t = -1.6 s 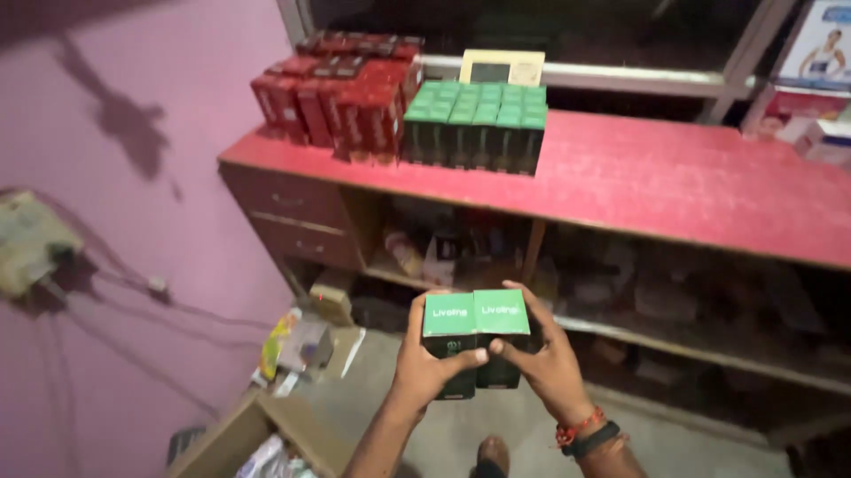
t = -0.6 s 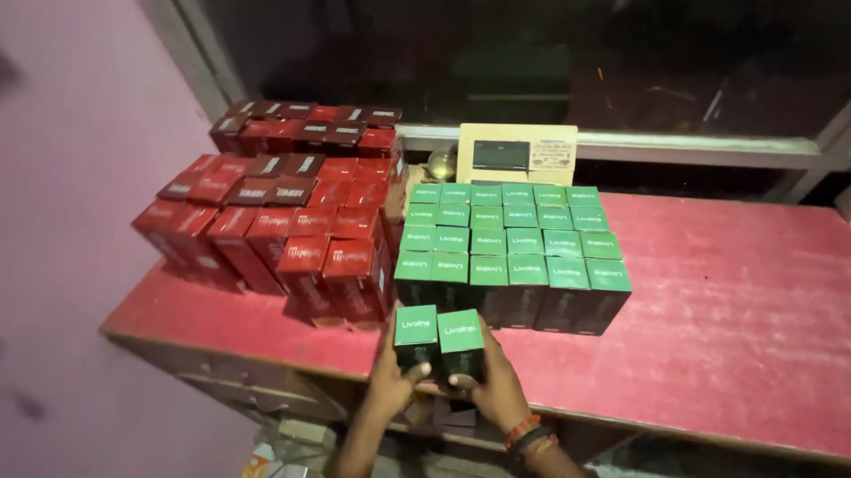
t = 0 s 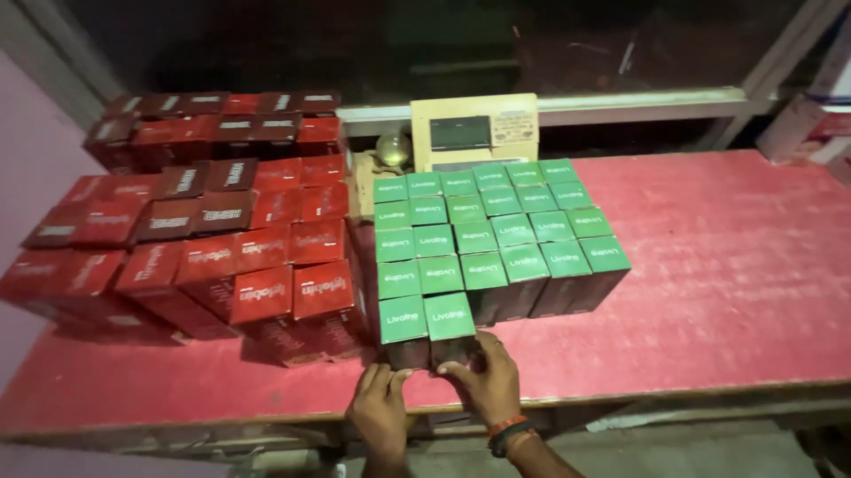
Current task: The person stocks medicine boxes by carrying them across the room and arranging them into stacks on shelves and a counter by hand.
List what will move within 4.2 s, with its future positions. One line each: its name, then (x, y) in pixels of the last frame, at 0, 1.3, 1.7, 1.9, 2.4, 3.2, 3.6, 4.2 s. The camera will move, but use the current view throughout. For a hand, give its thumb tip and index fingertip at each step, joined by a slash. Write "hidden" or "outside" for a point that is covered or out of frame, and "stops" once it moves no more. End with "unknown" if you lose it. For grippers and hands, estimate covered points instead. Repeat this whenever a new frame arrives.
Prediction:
left hand: (404, 368)/(387, 367) outside unknown
right hand: (440, 365)/(465, 337) outside unknown

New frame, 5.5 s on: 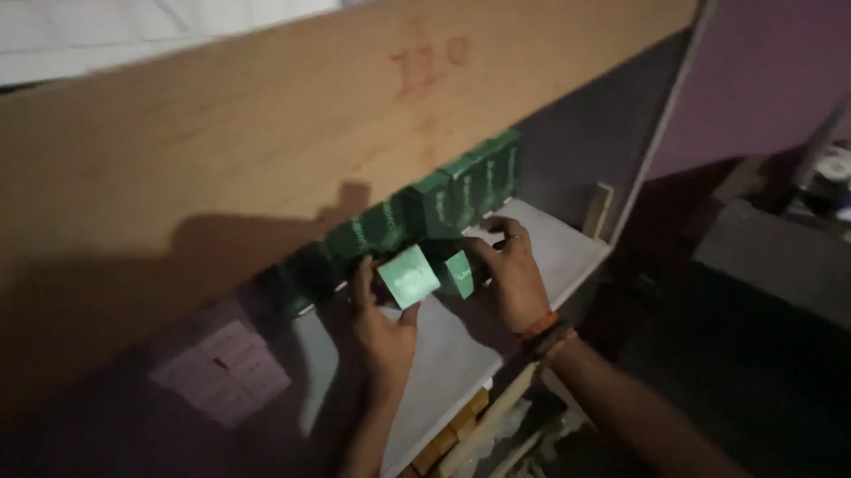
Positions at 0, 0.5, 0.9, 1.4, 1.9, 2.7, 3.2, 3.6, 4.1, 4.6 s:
green Livoline box: (407, 276) outside outside hidden hidden hidden hidden hidden hidden hidden
green Livoline box: (461, 271) outside outside hidden hidden hidden hidden hidden hidden hidden
left hand: (421, 295)/(369, 258) outside/(781, 433) outside unknown
right hand: (473, 283)/(462, 242) outside outside unknown

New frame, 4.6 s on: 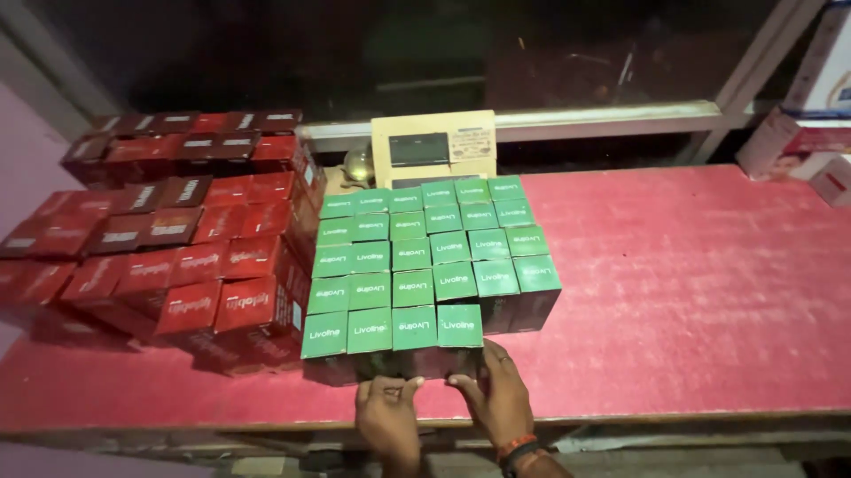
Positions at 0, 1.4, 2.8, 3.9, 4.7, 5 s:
left hand: (419, 380)/(401, 387) outside unknown

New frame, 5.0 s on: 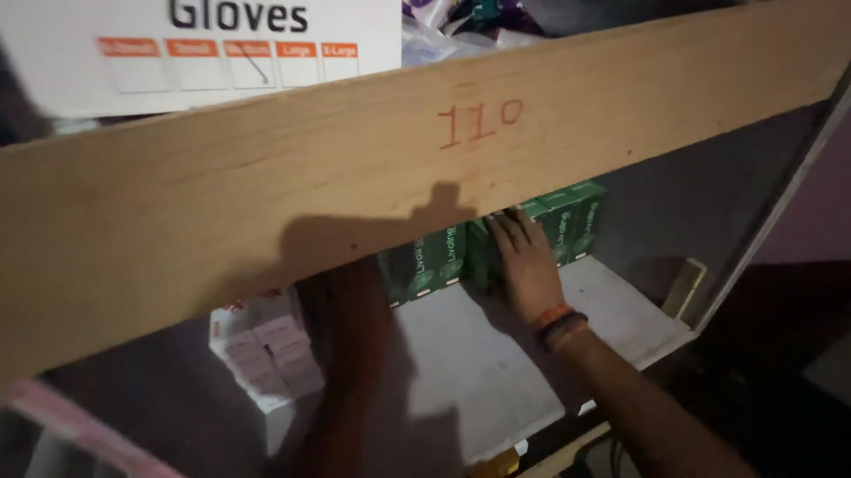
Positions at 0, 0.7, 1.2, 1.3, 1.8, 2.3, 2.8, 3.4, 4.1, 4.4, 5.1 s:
green Livoline box: (326, 295) (457, 368) outside outside hidden hidden hidden hidden hidden hidden hidden
green Livoline box: (489, 252) (615, 369) outside hidden hidden hidden hidden hidden hidden hidden hidden
left hand: (371, 270)/(358, 242) (493, 380)/(444, 317) outside unknown
right hand: (492, 271)/(491, 217) (610, 368)/(658, 326) outside unknown

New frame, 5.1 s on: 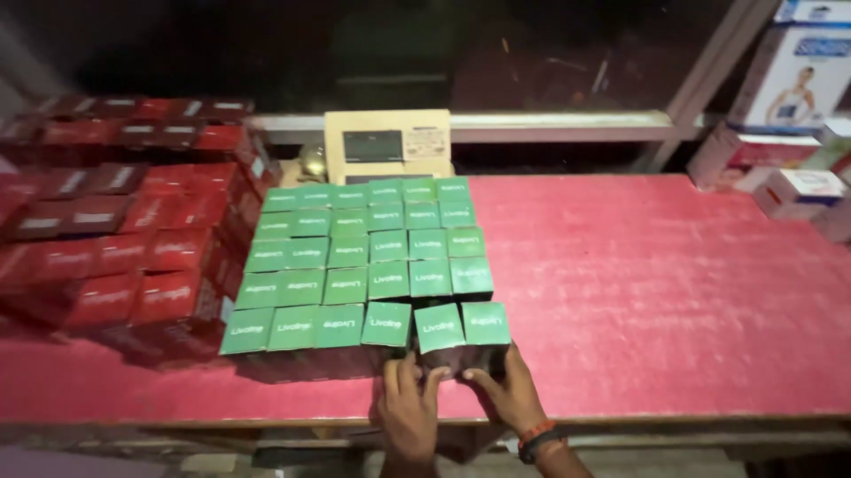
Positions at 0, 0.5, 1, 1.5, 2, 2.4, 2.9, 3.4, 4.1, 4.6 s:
green Livoline box: (440, 336) (436, 329) (419, 327) hidden hidden hidden hidden hidden hidden hidden
green Livoline box: (485, 333) (479, 327) (465, 325) hidden hidden hidden hidden hidden hidden hidden
left hand: (442, 371)/(415, 360) (432, 365)/(406, 373) (568, 473)/(556, 467) outside unknown
right hand: (468, 373)/(488, 334) (463, 365)/(481, 328) outside/(611, 474) unknown

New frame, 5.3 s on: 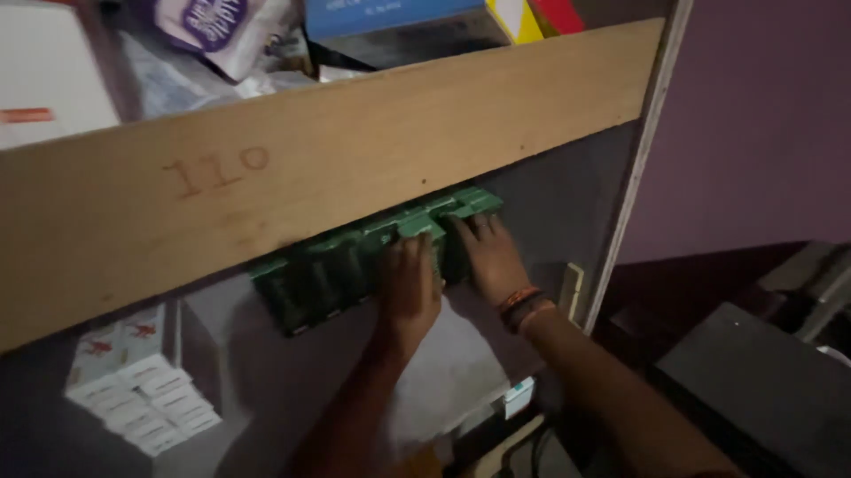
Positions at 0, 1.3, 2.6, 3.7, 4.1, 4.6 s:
green Livoline box: (419, 239) outside hidden hidden hidden hidden

